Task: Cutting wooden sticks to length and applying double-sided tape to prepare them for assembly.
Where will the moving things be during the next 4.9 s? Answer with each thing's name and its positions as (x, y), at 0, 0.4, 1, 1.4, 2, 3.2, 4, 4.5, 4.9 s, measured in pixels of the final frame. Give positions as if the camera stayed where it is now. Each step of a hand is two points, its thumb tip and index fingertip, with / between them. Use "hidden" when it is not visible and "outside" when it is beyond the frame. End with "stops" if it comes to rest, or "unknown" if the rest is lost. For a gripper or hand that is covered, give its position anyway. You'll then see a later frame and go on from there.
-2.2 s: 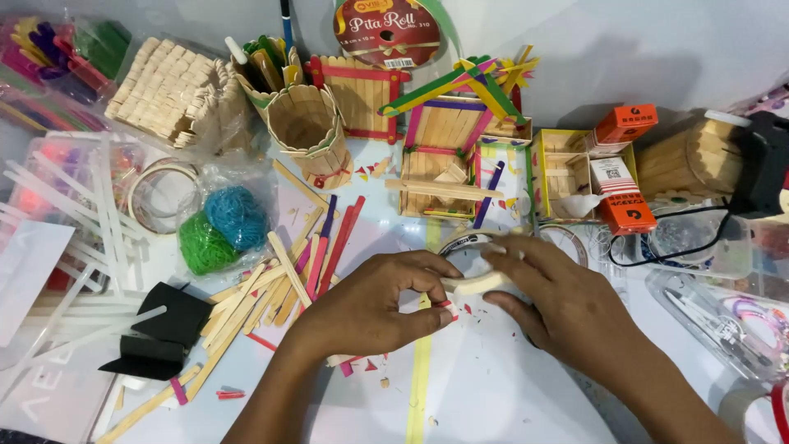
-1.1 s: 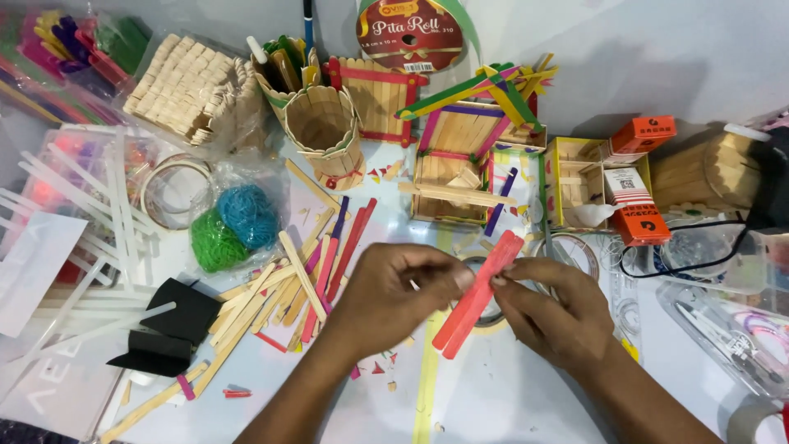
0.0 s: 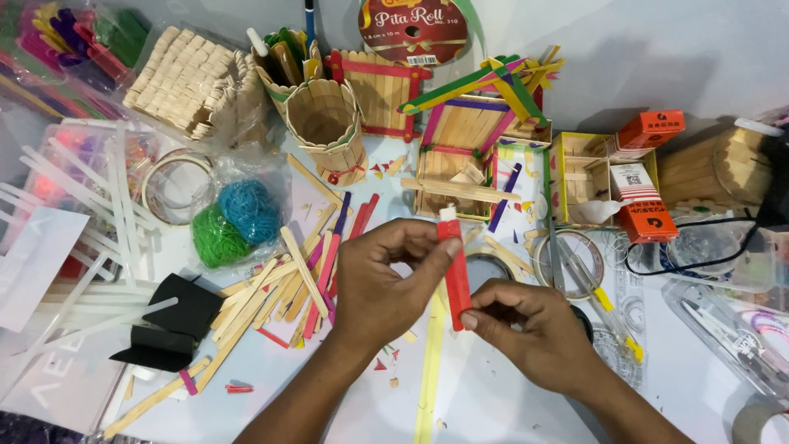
red wooden craft stick: (451, 276) (457, 263) (460, 255) (462, 254) (462, 250) (460, 235) (464, 223) (486, 229) (485, 262)
red wooden craft stick: (462, 274) (467, 263) (471, 254) (473, 253) (473, 250) (473, 235) (476, 223) (499, 229) (499, 262)
white double-sided tape strip: (448, 215) (459, 197) (455, 194) (461, 191) (464, 183) (467, 162) (472, 147) (504, 152) (495, 202)
left hand: (457, 243)/(449, 244) (449, 242)/(451, 238) (467, 266)/(473, 260) (469, 264)/(472, 262) (468, 261)/(469, 255) unknown
right hand: (463, 317)/(463, 327) (470, 311)/(468, 314) (478, 300)/(474, 298) (476, 299)/(473, 301) (476, 297)/(472, 299) (471, 284)/(466, 289) (473, 274)/(470, 277) (494, 286)/(489, 281) (498, 312)/(494, 310)

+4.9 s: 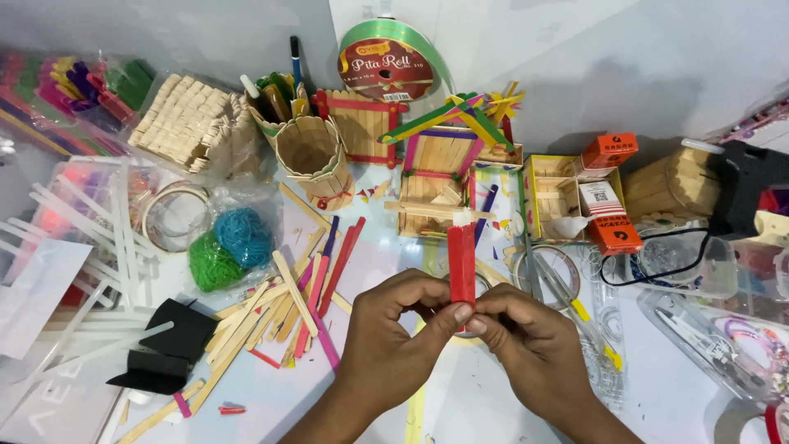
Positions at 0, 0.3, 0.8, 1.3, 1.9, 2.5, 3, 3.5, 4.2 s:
red wooden craft stick: (456, 274) (454, 272) (438, 264) (439, 264) (423, 262) (450, 256) (479, 277) (448, 339) (451, 356)
red wooden craft stick: (469, 274) (466, 272) (449, 261) (449, 262) (432, 257) (460, 256) (488, 280) (459, 338) (461, 353)
white double-sided tape strip: (462, 218) (462, 214) (429, 201) (431, 207) (392, 204) (456, 193) (499, 225) (441, 283) (439, 298)
left hand: (469, 307)/(468, 301) (467, 302)/(464, 300) (455, 295)/(456, 287) (456, 296)/(453, 289) (439, 285)/(439, 279) (454, 295)/(460, 275) (467, 314)/(478, 305) (449, 292)/(446, 283) (384, 261)/(399, 272)
right hand: (471, 321)/(468, 319) (467, 323)/(463, 317) (467, 318)/(461, 308) (466, 315)/(462, 305) (466, 319)/(462, 294) (461, 319)/(465, 296) (500, 277)/(502, 258) (454, 317)/(453, 311) (452, 331)/(452, 327)

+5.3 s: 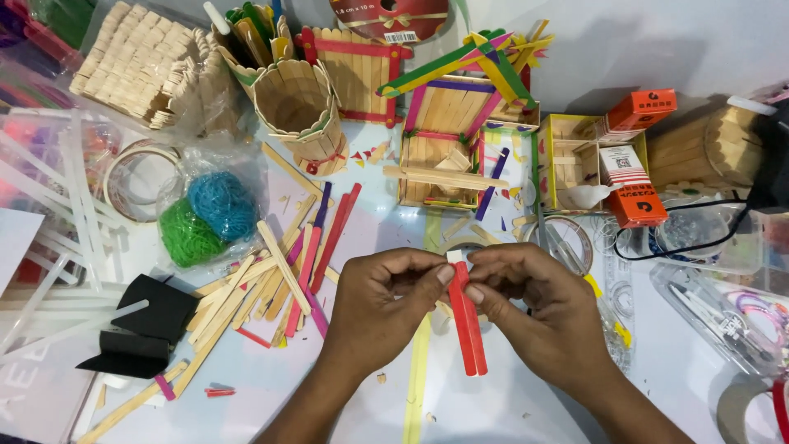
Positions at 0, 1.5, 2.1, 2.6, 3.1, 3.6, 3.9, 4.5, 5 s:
red wooden craft stick: (461, 321) (471, 251) (468, 230) (477, 228) (492, 235) (489, 231) (510, 230) (493, 229) (499, 225)
red wooden craft stick: (472, 318) (483, 252) (480, 230) (489, 230) (504, 238) (501, 234) (521, 235) (505, 232) (511, 228)
white double-sided tape strip: (455, 257) (482, 183) (480, 156) (496, 159) (520, 169) (514, 164) (551, 171) (519, 159) (533, 155)
left hand: (452, 272)/(458, 271) (465, 289)/(473, 289) (468, 286)/(472, 295) (467, 289)/(477, 296) (473, 288)/(473, 289) (473, 284)/(474, 288) (474, 285)/(478, 276) (473, 285)/(475, 284) (473, 278)/(476, 275)
right hand: (470, 295)/(471, 263) (480, 286)/(478, 283) (469, 307)/(479, 271) (482, 292)/(485, 276) (486, 291)/(485, 273) (489, 286)/(485, 277) (489, 286)/(485, 277) (490, 292)/(482, 281) (486, 293)/(482, 278)

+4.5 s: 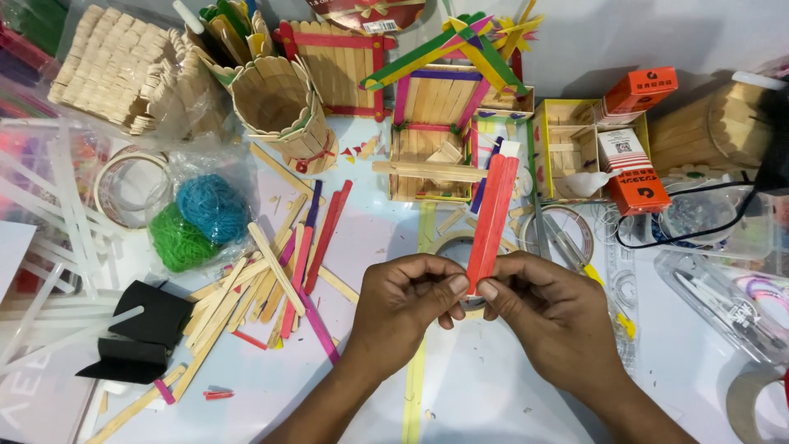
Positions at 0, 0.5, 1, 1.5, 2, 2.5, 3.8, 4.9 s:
red wooden craft stick: (486, 223) (491, 219) (488, 218) (467, 244) (464, 260) (451, 285) (431, 284) (428, 295)
red wooden craft stick: (498, 226) (503, 222) (504, 219) (478, 244) (473, 257) (464, 266) (475, 281) (463, 280)
white double-sided tape strip: (509, 149) (524, 145) (495, 224) (477, 175) (465, 189) (459, 270) (471, 279) (457, 283)
left hand: (466, 282)/(469, 281) (466, 275)/(469, 272) (465, 279)/(467, 269) (470, 278)/(467, 280) (465, 276)/(466, 283) (450, 271)/(453, 268) (432, 267)/(429, 241) (430, 269)/(438, 242)
right hand: (483, 289)/(476, 277) (479, 290)/(476, 274) (485, 285)/(482, 270) (475, 296)/(469, 284) (482, 287)/(475, 284) (476, 293)/(469, 293) (479, 290)/(476, 263) (576, 287)/(586, 262)

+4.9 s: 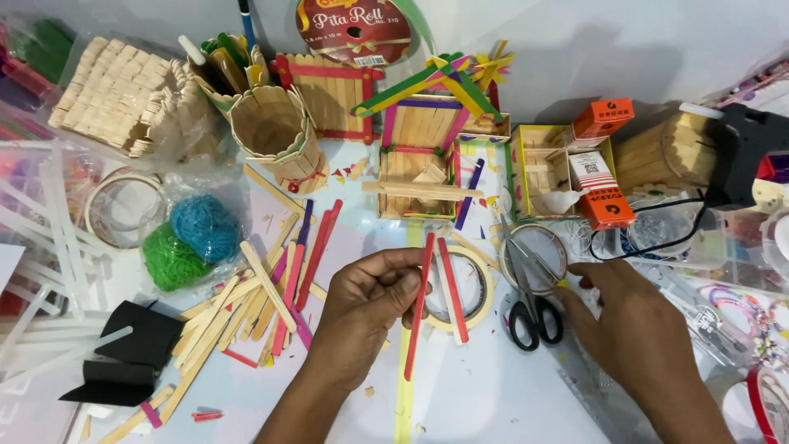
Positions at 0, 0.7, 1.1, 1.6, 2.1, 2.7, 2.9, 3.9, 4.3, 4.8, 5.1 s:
red wooden craft stick: (419, 306) (426, 327) (424, 334) (430, 343) (432, 298) (456, 324) (452, 325) (414, 294) (432, 308) (425, 317) (425, 317)
red wooden craft stick: (454, 290) (454, 290) (454, 290) (454, 290) (454, 290) (454, 290) (454, 290) (454, 290) (464, 285) (446, 314) (444, 305)
white double-sided tape strip: (446, 290) (446, 290) (446, 290) (446, 290) (446, 290) (446, 290) (446, 290) (446, 290) (456, 282) (438, 307) (431, 290)
clear and yellow utility knife: (562, 290) (519, 325) (492, 308) (512, 270) (553, 262) hidden hidden hidden (576, 308) stops
left hand: (421, 280)/(428, 255) (435, 316)/(447, 272) (436, 309)/(453, 278) (441, 320)/(459, 286) (428, 281)/(428, 265) (459, 305)/(460, 283) (459, 307)/(463, 284) (411, 273)/(408, 259) (431, 287)/(425, 271) (419, 263)/(427, 266) (418, 261)/(425, 271)
right hand: (557, 297)/(565, 273) (505, 341)/(491, 311) (486, 323)/(475, 295) (514, 289)/(507, 270) (550, 282)/(562, 287) (476, 303)/(467, 290) (473, 301)/(468, 300) (470, 306)/(479, 296) (461, 293)/(472, 305) (450, 323)/(458, 330) (453, 315)/(454, 315)

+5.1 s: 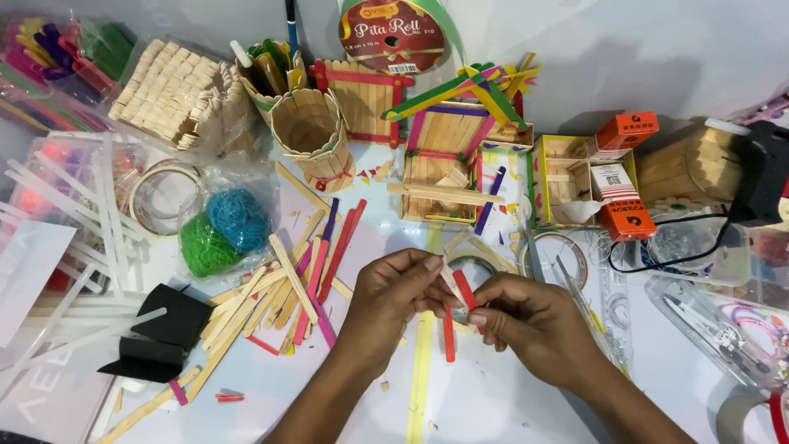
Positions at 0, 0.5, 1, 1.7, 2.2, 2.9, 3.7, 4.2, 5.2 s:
red wooden craft stick: (449, 323) (449, 323) (449, 323) (449, 323) (449, 323) (449, 323) (449, 323) (451, 308) (454, 304)
red wooden craft stick: (469, 298) (520, 266) (631, 230) (484, 289) (489, 295) stops
white double-sided tape strip: (454, 286) (452, 266) (405, 253) (447, 283) (485, 299) (477, 302) hidden hidden hidden
left hand: (439, 261)/(445, 271) (416, 247)/(426, 256) (355, 232)/(370, 235) (426, 256)/(431, 272) (475, 292)/(472, 264) (457, 297)/(474, 285) (437, 269)/(436, 255) (451, 279)/(438, 253) (441, 260)/(437, 255)
right hand: (470, 316)/(471, 316) (516, 284)/(518, 278) (614, 237)/(600, 233) (478, 303)/(476, 264) (479, 298)/(471, 283) (491, 304)/(477, 280) (649, 294)/(640, 291) (677, 342)/(666, 335) (541, 306)/(544, 299)

